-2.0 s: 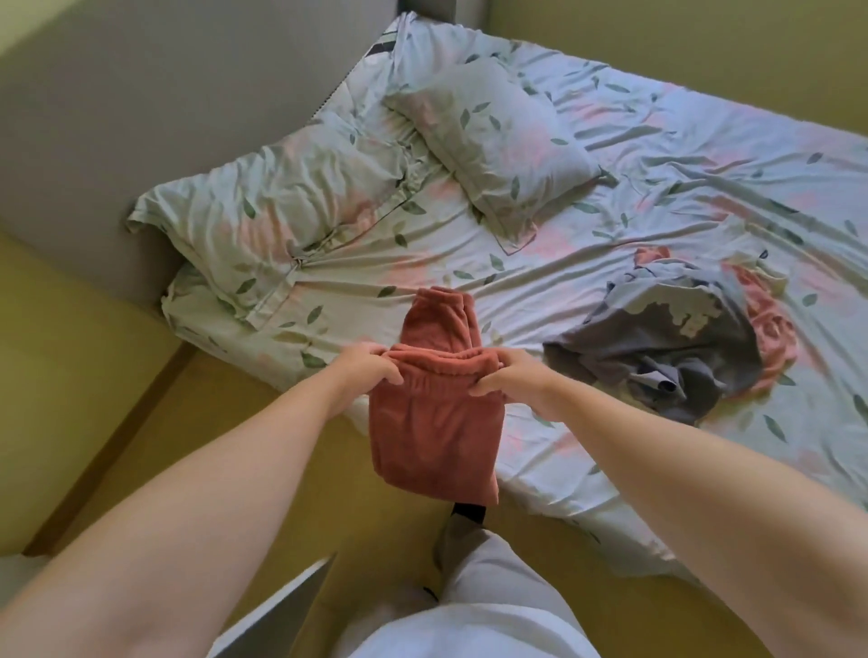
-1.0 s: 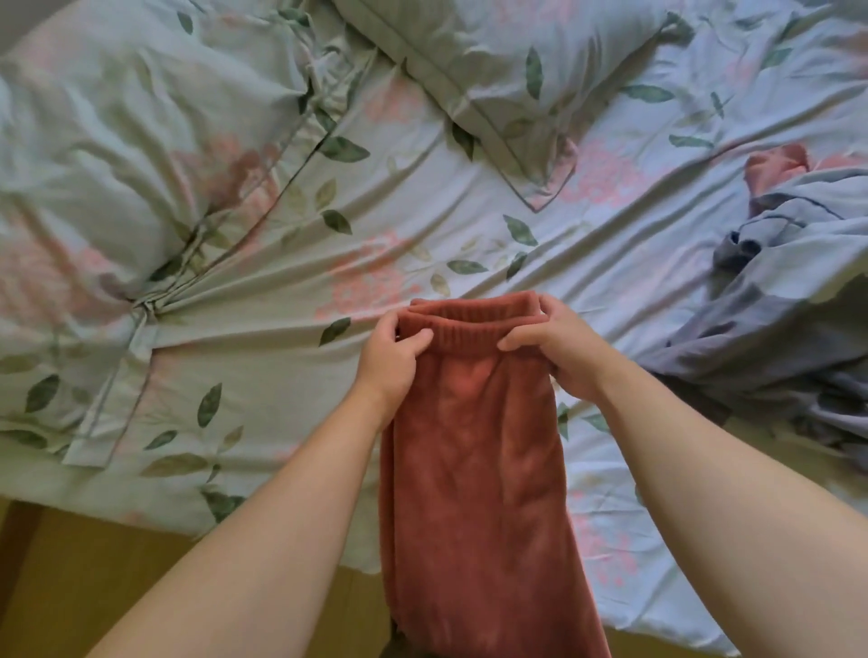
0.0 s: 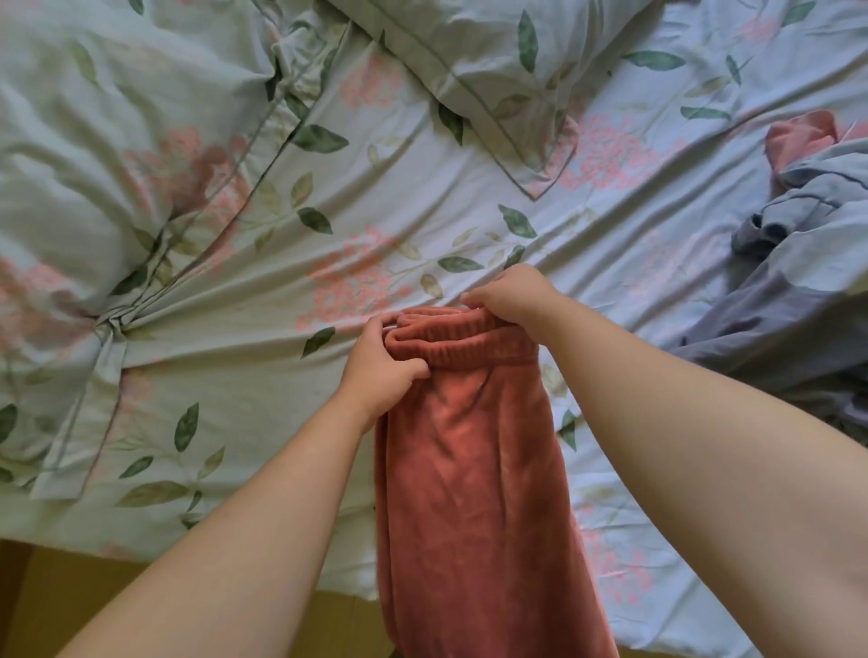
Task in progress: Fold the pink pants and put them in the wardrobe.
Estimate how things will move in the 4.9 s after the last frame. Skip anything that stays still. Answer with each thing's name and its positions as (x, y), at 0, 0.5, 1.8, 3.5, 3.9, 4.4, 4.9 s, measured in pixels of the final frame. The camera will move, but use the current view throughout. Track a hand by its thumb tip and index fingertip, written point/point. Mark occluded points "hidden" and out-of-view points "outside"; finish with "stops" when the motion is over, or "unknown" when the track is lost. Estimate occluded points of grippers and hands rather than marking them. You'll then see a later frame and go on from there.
pink pants: (475, 482) (472, 476) (481, 451) (438, 401) (451, 385) (452, 395) (450, 399)
left hand: (429, 374)/(408, 320) (430, 372)/(410, 316) (425, 284)/(456, 253) unknown
right hand: (465, 299)/(475, 304) (464, 282)/(475, 288) (499, 291)/(469, 277) (463, 371)/(451, 285) (477, 462)/(451, 409) (475, 479)/(453, 463) (470, 446)/(501, 511)

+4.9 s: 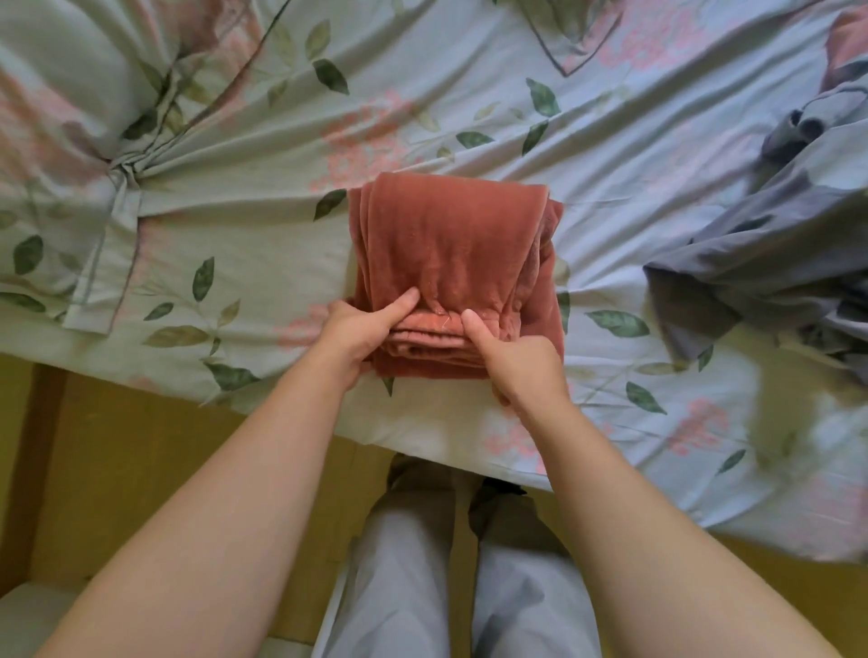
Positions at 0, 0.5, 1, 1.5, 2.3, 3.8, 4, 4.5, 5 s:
pink pants: (456, 269) (463, 293) (435, 393) hidden hidden hidden hidden hidden hidden
left hand: (422, 286)/(376, 309) (447, 325)/(445, 355) (179, 551)/(215, 475) unknown
right hand: (470, 308)/(491, 371) (486, 311)/(458, 328) (494, 516)/(544, 343) unknown

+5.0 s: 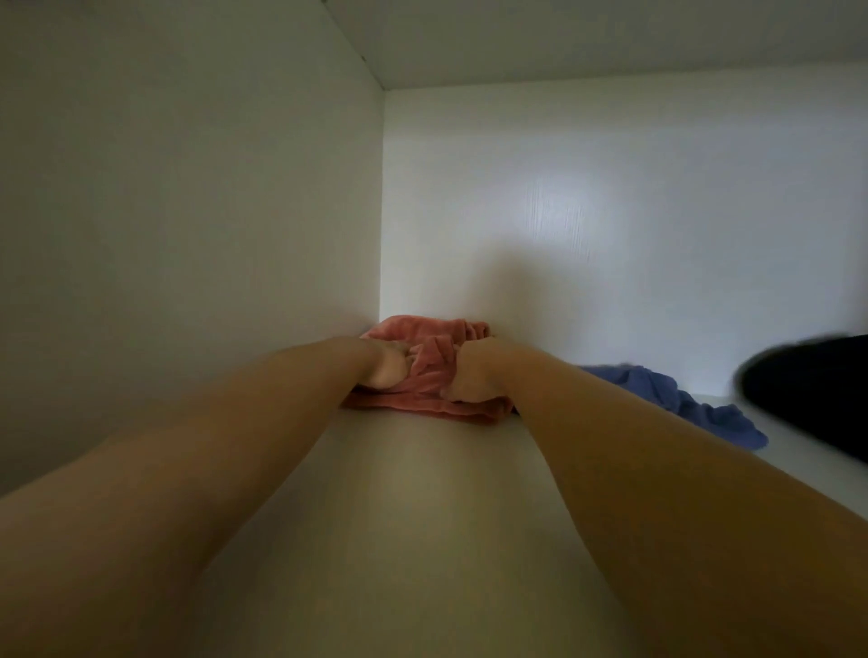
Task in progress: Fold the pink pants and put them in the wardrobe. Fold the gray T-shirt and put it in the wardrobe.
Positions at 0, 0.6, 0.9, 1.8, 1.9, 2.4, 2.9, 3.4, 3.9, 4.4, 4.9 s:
pink pants: (429, 369) (439, 368) (469, 422) hidden hidden hidden hidden hidden hidden hidden hidden
left hand: (429, 363)/(415, 342) (414, 358)/(405, 355) (535, 377)/(506, 390) unknown
right hand: (443, 392)/(461, 358) (467, 345)/(481, 336) (610, 370)/(609, 372) unknown

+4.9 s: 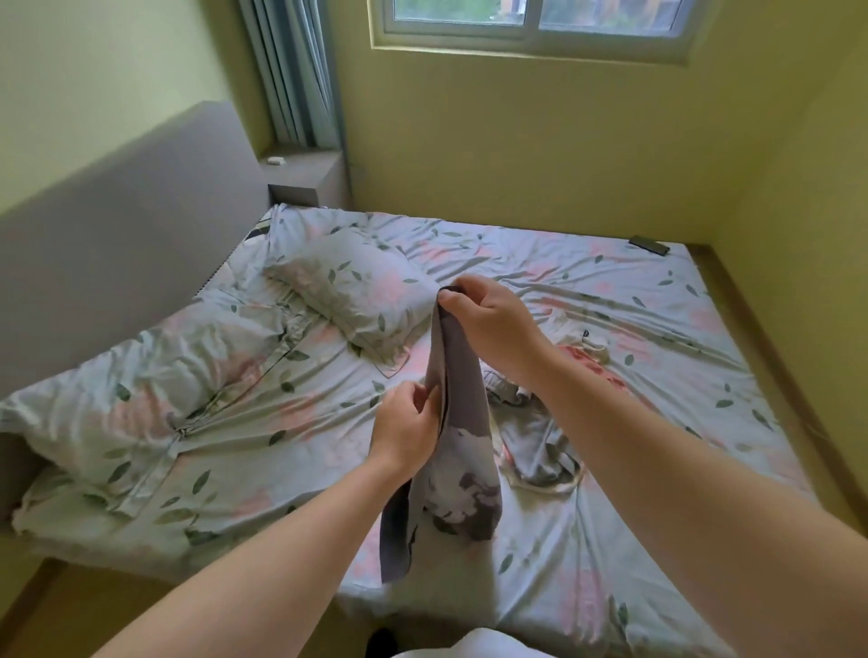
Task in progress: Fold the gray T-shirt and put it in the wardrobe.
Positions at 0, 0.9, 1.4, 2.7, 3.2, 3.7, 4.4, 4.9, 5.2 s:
gray printed T-shirt: (454, 448) (398, 382) (456, 386) (414, 392) (404, 456) (391, 282) (393, 408) (397, 428) (396, 446)
left hand: (440, 380)/(432, 404) (451, 309)/(435, 274) (426, 208)/(435, 220) (279, 359)/(328, 301) (282, 360)/(271, 349) (227, 199)/(217, 197) (292, 509)/(306, 500) (301, 535)/(315, 531) (296, 571)/(305, 567)
right hand: (444, 290)/(453, 313) (510, 202)/(502, 216) (458, 269)/(482, 248) (504, 335)/(514, 333) (507, 368)/(517, 351) (525, 210)/(515, 192) (466, 481)/(466, 479) (479, 525)/(478, 527) (489, 553)/(482, 552)

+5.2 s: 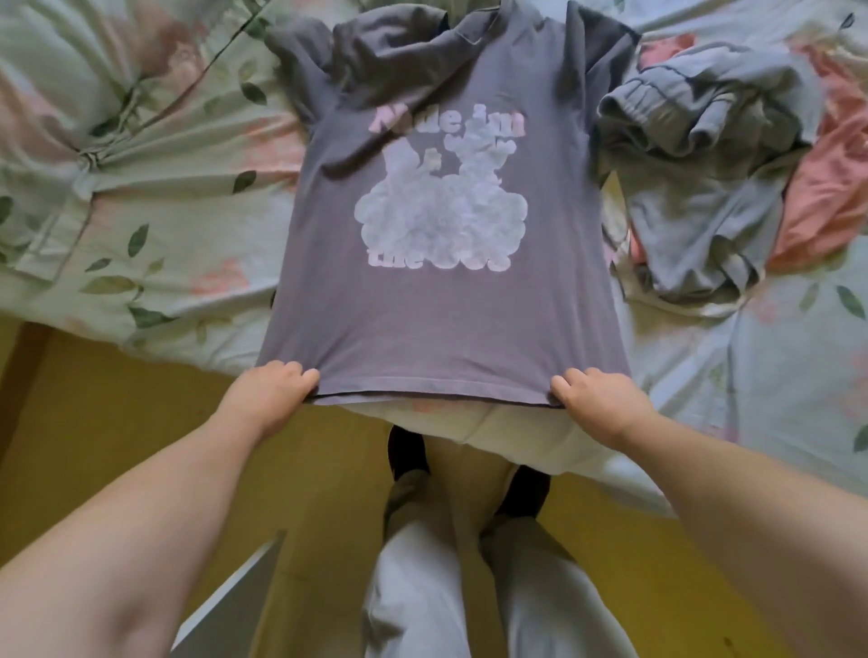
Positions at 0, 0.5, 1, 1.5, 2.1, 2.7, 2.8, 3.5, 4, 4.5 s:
gray printed T-shirt: (442, 217) (439, 256) (446, 246) (446, 246) (446, 240) (430, 228) (429, 227) (424, 231) (418, 231) (426, 224)
left hand: (285, 385)/(300, 379) (295, 432)/(310, 436) (315, 413)/(321, 414) (280, 169)/(274, 188) (263, 106)/(268, 120) (228, 85)/(244, 122) (230, 90)/(235, 113) (199, 111)/(206, 136) (196, 104)/(203, 126) (343, 74)/(337, 78)
right hand: (578, 396)/(566, 392) (581, 448)/(577, 457) (524, 419)/(524, 419) (414, 279)/(410, 264) (324, 124)/(336, 109) (308, 121)/(328, 100) (309, 120)/(328, 98) (299, 109)/(321, 85) (296, 97)/(320, 77) (400, 125)/(412, 122)

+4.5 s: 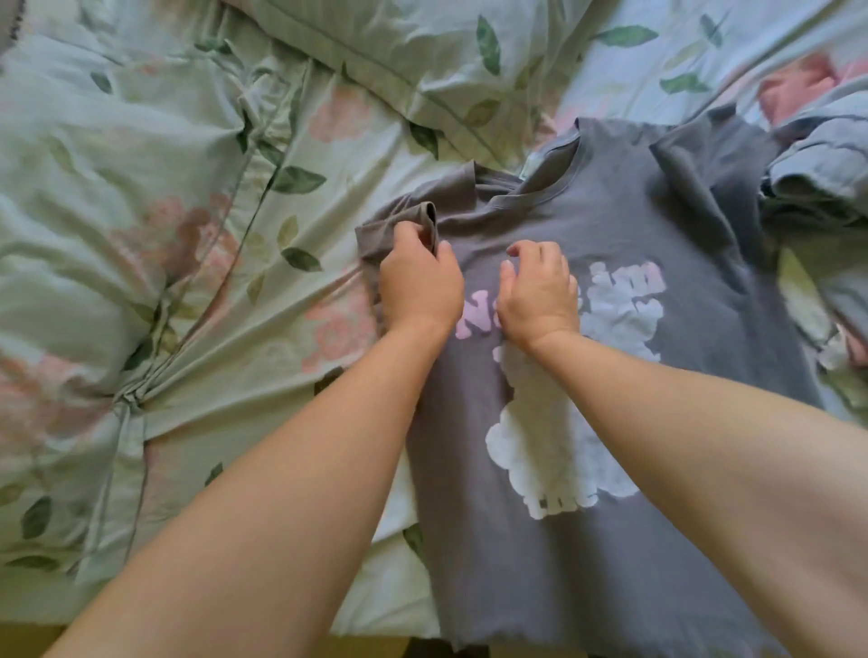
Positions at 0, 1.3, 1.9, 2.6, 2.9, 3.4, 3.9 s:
gray printed T-shirt: (583, 387) (644, 368) (667, 358) (673, 359) (657, 360) (608, 361) (611, 360)
left hand: (443, 237)/(430, 239) (714, 243)/(700, 198) (755, 246)/(720, 143) (769, 258)/(709, 161) (721, 224)/(693, 174) (633, 231)/(623, 221) (627, 216)/(609, 220)
right hand: (507, 264)/(515, 251) (756, 181)/(752, 168) (846, 144)/(846, 153) outside (821, 125)/(800, 133) (653, 290)/(659, 269) (694, 338)/(696, 315)

